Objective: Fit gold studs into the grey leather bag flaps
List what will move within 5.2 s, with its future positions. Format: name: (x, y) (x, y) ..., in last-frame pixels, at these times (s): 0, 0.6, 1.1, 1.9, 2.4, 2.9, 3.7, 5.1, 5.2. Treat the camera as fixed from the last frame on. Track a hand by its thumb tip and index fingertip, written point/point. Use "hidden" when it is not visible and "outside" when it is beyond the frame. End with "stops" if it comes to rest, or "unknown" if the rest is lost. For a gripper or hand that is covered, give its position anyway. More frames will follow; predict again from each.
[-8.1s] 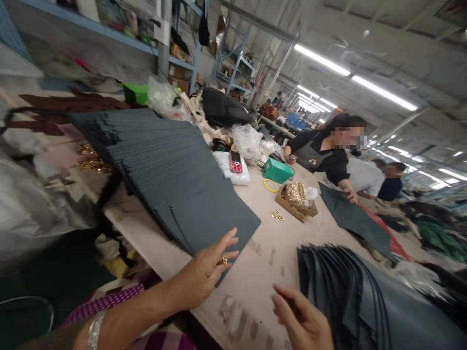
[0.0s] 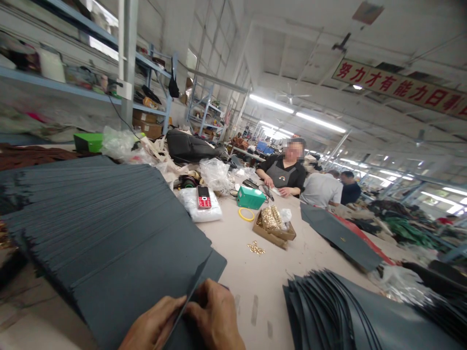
grey leather bag flap: (196, 301) (196, 325) (185, 341) outside outside outside outside outside outside
gold stud: hidden hidden hidden hidden hidden hidden hidden (283, 279) (339, 264)
left hand: (181, 310)/(193, 302) (164, 342)/(195, 321) unknown
right hand: (186, 307)/(195, 301) (241, 265)/(238, 262) (253, 248)/(251, 251) (214, 285)/(217, 285) (186, 315)/(182, 326) (185, 316)/(180, 320) (186, 317)/(184, 321) (365, 324)/(349, 287) (445, 319)/(424, 282)

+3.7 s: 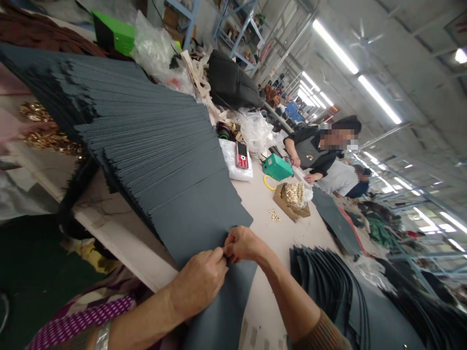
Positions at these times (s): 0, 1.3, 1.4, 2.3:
grey leather bag flap: (223, 301) outside outside (393, 322)
gold stud: hidden (335, 264) (379, 265) hidden
left hand: (225, 268)/(225, 273) (213, 253)/(222, 248) (214, 254)/(221, 247) (213, 248)/(225, 248)
right hand: (226, 252)/(228, 257) (411, 323)/(397, 291) outside/(459, 306) (224, 287)/(212, 279)

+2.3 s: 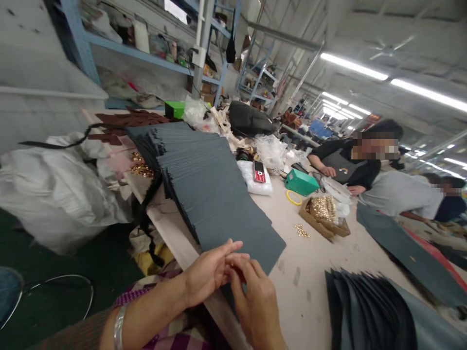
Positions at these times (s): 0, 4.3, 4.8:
right hand: (238, 273)/(228, 264) (303, 235)/(298, 236) unknown

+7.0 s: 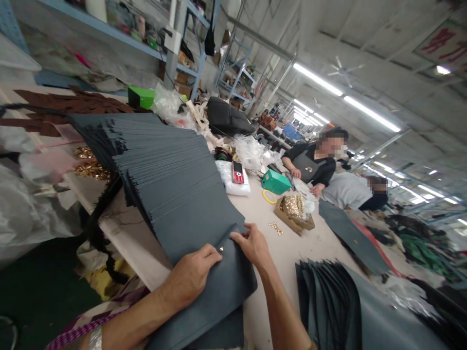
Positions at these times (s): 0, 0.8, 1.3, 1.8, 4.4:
grey leather bag flap: (212, 290) (263, 302) outside (363, 288) (363, 288)
grey leather bag flap: (197, 222) (197, 222) (197, 222) (197, 222) (250, 277)
gold stud: (221, 250) (326, 271) (415, 288) hidden hidden
left hand: (209, 263)/(224, 263) (229, 261)/(236, 253) (227, 260)/(228, 257) (223, 248)/(235, 255) (245, 293)/(244, 263)

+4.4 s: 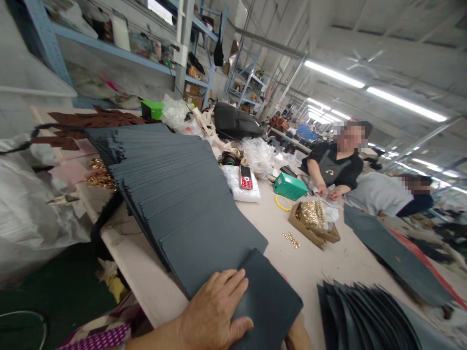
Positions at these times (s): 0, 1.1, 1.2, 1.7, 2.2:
grey leather bag flap: (259, 301) (249, 299) (251, 297) (239, 335) (236, 337)
left hand: (251, 323)/(252, 282) (238, 312)/(247, 285) (238, 313)/(247, 286) (245, 316)/(245, 292) (240, 312)/(244, 297)
right hand: (260, 265)/(260, 265) (291, 238)/(288, 238) (292, 240)/(289, 243) (253, 275)/(256, 273) (240, 277)/(238, 283)

